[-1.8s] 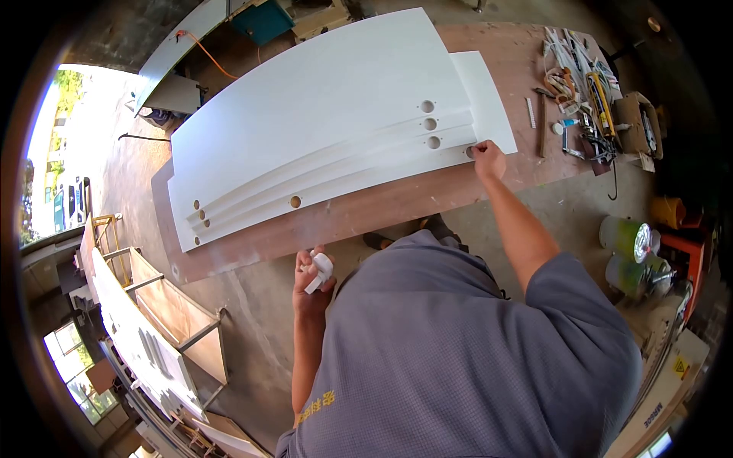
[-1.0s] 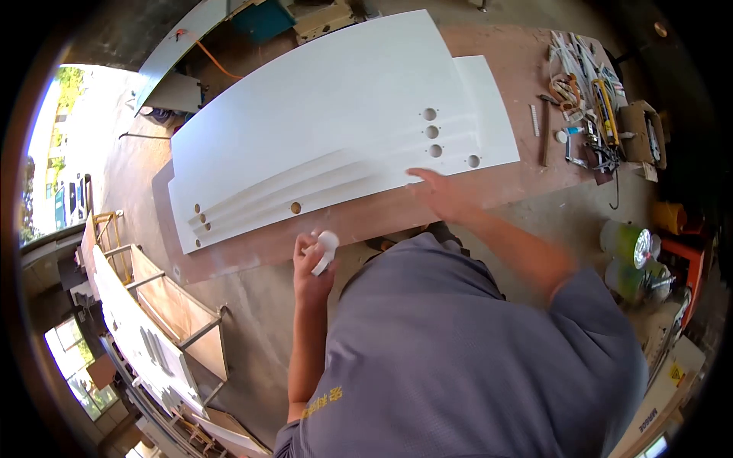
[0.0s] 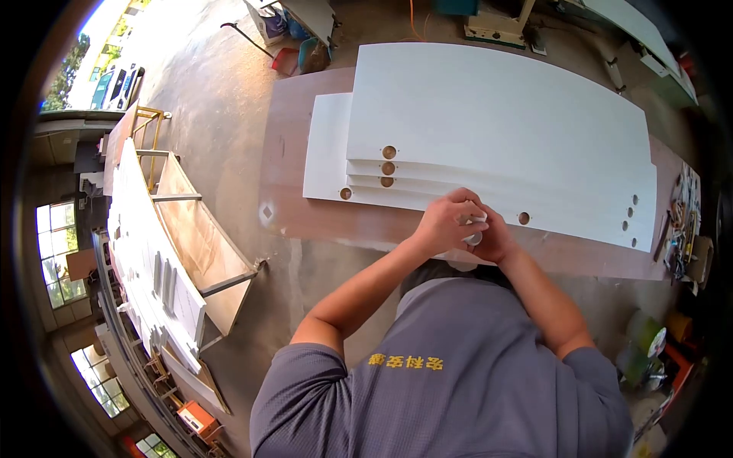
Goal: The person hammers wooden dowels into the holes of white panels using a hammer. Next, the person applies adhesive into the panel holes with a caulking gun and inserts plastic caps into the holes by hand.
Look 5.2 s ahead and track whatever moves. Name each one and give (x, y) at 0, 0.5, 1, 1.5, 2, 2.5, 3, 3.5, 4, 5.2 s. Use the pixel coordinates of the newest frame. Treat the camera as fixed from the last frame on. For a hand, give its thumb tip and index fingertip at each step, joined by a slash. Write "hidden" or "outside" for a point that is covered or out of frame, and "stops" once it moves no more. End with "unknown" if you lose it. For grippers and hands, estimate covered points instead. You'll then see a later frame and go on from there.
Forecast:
bunch of white plastic caps: (473, 230) (485, 233) (505, 247) (520, 256) (527, 264) (525, 270) (527, 272) (529, 267) (519, 228) (515, 254)
white plastic cap: hidden hidden hidden (373, 169) (390, 169) (388, 171) (388, 163) stops
white plastic cap: hidden hidden hidden hidden hidden hidden (379, 183) (376, 182) (345, 170) (384, 178)
left hand: (482, 223)/(478, 215) (384, 153)/(385, 151) (385, 167)/(389, 152) (375, 172)/(376, 163) (391, 177)/(391, 169) (383, 185)/(392, 174) (378, 185)/(374, 178) (373, 179)/(372, 174) (355, 180)/(349, 171) (388, 182)/(378, 172)
right hand: (478, 202)/(461, 204) (498, 211)/(476, 210) (521, 230)/(501, 227) (537, 242)/(518, 239) (544, 251)/(528, 246) (542, 256)/(526, 251) (543, 258)/(528, 252) (543, 249)/(529, 241) (512, 228)/(524, 207) (512, 247)/(513, 236)

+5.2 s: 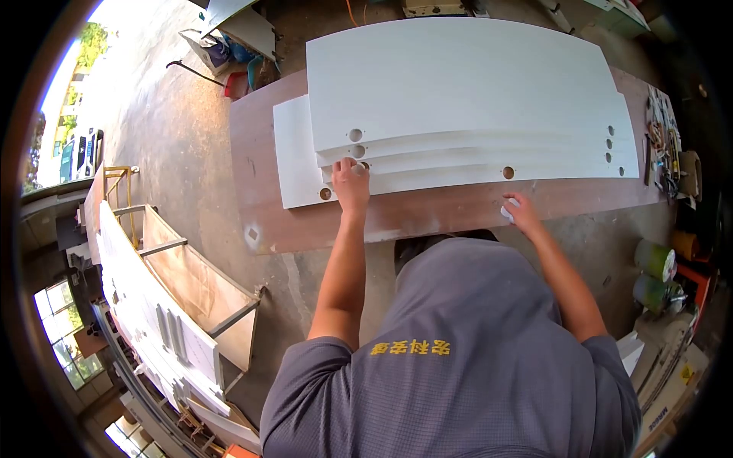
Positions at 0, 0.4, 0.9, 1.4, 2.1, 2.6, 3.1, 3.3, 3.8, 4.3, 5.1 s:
bunch of white plastic caps: (508, 211) (515, 225) (501, 214) (472, 205) (501, 225) (513, 234) (527, 248) (551, 273) (563, 270) (570, 272) (556, 279)
white plastic cap: hidden hidden (490, 208) (419, 203) (324, 192) (325, 194) (324, 193) (322, 194) hidden hidden hidden
left hand: (363, 171)/(351, 163) (369, 173)/(364, 167) (366, 192)/(363, 171) (422, 210)/(417, 212) (328, 198)/(326, 197) (331, 213)/(326, 193) (329, 221)/(327, 194) (330, 212)/(325, 193) (346, 214)/(326, 188) (342, 222)/(322, 192) (300, 180)/(282, 188)
right hand: (504, 204)/(502, 193) (513, 213)/(509, 211) (496, 213)/(489, 199) (462, 213)/(457, 201) (490, 220)/(488, 213) (504, 221)/(502, 217) (525, 229)/(519, 223) (551, 255)/(545, 250) (568, 255)/(562, 250) (572, 257)/(565, 252) (558, 263)/(552, 262)

